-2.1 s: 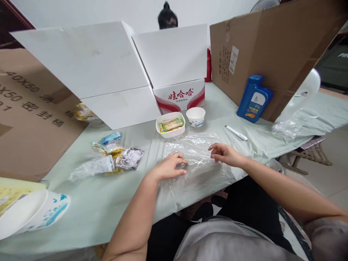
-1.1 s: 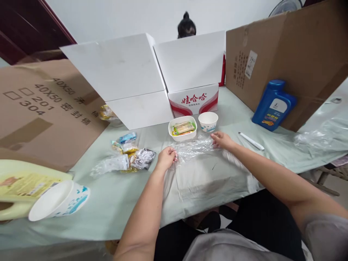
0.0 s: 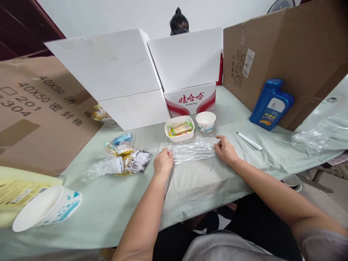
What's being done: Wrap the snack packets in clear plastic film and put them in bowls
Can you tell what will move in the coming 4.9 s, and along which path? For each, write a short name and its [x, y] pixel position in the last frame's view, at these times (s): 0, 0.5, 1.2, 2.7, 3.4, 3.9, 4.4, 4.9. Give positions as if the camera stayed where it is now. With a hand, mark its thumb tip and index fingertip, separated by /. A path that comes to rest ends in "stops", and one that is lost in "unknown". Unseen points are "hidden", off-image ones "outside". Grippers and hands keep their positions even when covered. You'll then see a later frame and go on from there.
clear plastic film sheet: [194, 150] [201, 156] [197, 154] [202, 157] [213, 161] [212, 166] [211, 164] [214, 169]
left hand: [169, 153]/[170, 154] [176, 156]/[177, 157] [174, 154]/[175, 154] [190, 166]/[188, 152] [189, 181]/[191, 171] [184, 162]/[185, 163] [182, 155]/[180, 155] [213, 182]/[214, 167]
right hand: [215, 144]/[216, 138] [223, 155]/[222, 146] [222, 144]/[216, 140] [219, 173]/[214, 167] [245, 171]/[240, 172] [242, 162]/[240, 162] [238, 160]/[239, 157] [241, 170]/[243, 173]

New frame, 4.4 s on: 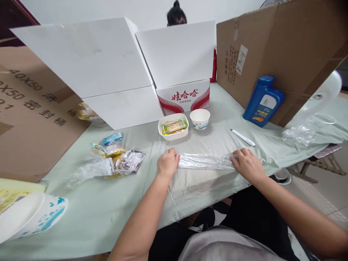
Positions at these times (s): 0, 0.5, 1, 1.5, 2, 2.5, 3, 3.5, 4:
clear plastic film sheet: [206, 162] [209, 167] [207, 163] [205, 161] [198, 157] [199, 165] [203, 165] stops
left hand: [176, 154]/[175, 154] [208, 179]/[209, 165] [215, 196]/[219, 172] [213, 195]/[216, 172] [199, 182]/[202, 167] [191, 163]/[194, 163] [198, 168]/[202, 165] [195, 167]/[200, 164] [196, 167]/[201, 164]
right hand: [232, 157]/[233, 154] [235, 166]/[238, 169] [197, 144]/[200, 149] [201, 155]/[197, 155] [203, 183]/[195, 157] [207, 173]/[199, 167] [217, 191]/[213, 184] [207, 173]/[202, 166] [208, 183]/[203, 165]

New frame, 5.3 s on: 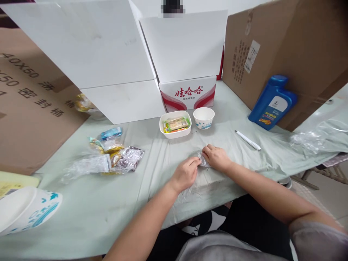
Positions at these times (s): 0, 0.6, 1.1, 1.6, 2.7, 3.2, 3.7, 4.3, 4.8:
clear plastic film sheet: [129, 159] [129, 159] [129, 159] [134, 153] [193, 162] [196, 161] [202, 164] [195, 150] [194, 151]
dark brown snack packet: [132, 158] [132, 158] [132, 158] [135, 153] [195, 163] [197, 162] [202, 164] [195, 150] [194, 151]
white pen-shaped cutter: [248, 140] [248, 140] [244, 137] [240, 135] hidden hidden [234, 147] stops
left hand: [195, 167]/[203, 162] [198, 166]/[202, 164] [196, 164]/[198, 163] [140, 156]/[130, 146] [186, 171]/[185, 153] [190, 170]/[191, 153] [196, 167]/[199, 166] [167, 156]/[169, 150] [180, 155]/[183, 154]
right hand: [202, 153]/[204, 153] [206, 167]/[200, 162] [201, 113]/[201, 114] [235, 140]/[239, 136] [213, 164]/[202, 163] [213, 164]/[202, 165] [208, 160]/[206, 147] [222, 147]/[218, 144] [212, 151]/[206, 147]

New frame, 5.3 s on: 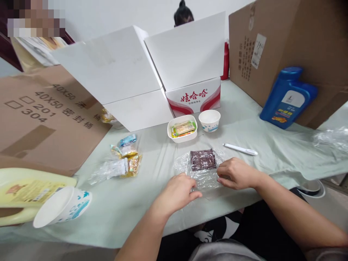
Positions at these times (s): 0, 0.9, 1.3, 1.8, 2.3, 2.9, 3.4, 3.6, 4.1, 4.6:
dark brown snack packet: [203, 159] [197, 150] [201, 123] [180, 132] stops
left hand: [199, 191]/[194, 191] [193, 179]/[187, 152] [195, 185]/[188, 157] [194, 184]/[186, 158] [182, 177]/[176, 158] [180, 193]/[182, 195] [177, 161]/[180, 160] [178, 163]/[181, 163] [176, 157]/[177, 158] [165, 158]/[165, 157]
right hand: [219, 178]/[225, 180] [198, 155]/[196, 148] [204, 125]/[199, 120] [183, 147]/[178, 141] [225, 176]/[221, 160] [243, 180]/[239, 180] [219, 153]/[216, 156] [225, 150]/[224, 152] [223, 153]/[224, 152] [223, 152]/[223, 152]

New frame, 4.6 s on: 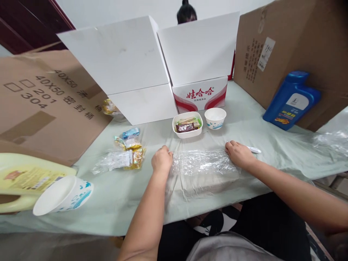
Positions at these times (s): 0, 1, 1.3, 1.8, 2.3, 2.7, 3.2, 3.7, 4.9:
clear plastic film sheet: [202, 162] [209, 160] [211, 160] [210, 162] [211, 165] [216, 158] [212, 159] [206, 160] [217, 161]
right hand: [227, 149]/[227, 150] [229, 166]/[226, 148] [242, 162]/[236, 168] [217, 185]/[211, 166] [238, 178]/[231, 167] [250, 166]/[242, 164] [240, 154]/[239, 155] [235, 152]/[239, 151] [215, 137]/[211, 143]

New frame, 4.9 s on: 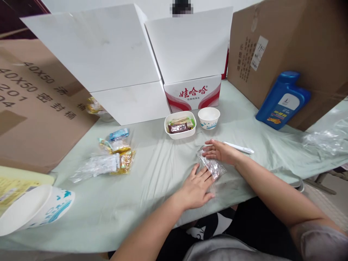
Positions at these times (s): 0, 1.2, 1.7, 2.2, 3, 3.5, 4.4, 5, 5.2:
clear plastic film sheet: [211, 163] [207, 170] [207, 166] [208, 165] hidden hidden hidden hidden hidden
white pen-shaped cutter: [239, 148] [239, 148] [239, 148] [239, 148] [239, 148] [239, 148] [204, 159] [194, 175] [194, 174]
film-wrapped white snack packet: [105, 164] [105, 164] [105, 164] [105, 164] [105, 164] [108, 165] [176, 165] stops
film-wrapped gold snack packet: [126, 161] [126, 161] [126, 161] [126, 161] [125, 162] [124, 163] [162, 160] [114, 169] [119, 168]
left hand: [216, 196]/[219, 176] [200, 175]/[208, 175] [200, 173]/[206, 170] [206, 179]/[209, 174] [134, 148]/[128, 141] [111, 158]/[110, 153] [171, 163]/[163, 145] [147, 157]/[143, 147] [162, 155]/[160, 144]
right hand: [209, 138]/[204, 144] [212, 177]/[203, 177] [211, 163]/[208, 159] [210, 162]/[206, 160] [201, 118]/[206, 120] [207, 121]/[208, 116] [211, 162]/[205, 159] [203, 177]/[195, 176] [203, 176]/[195, 174]

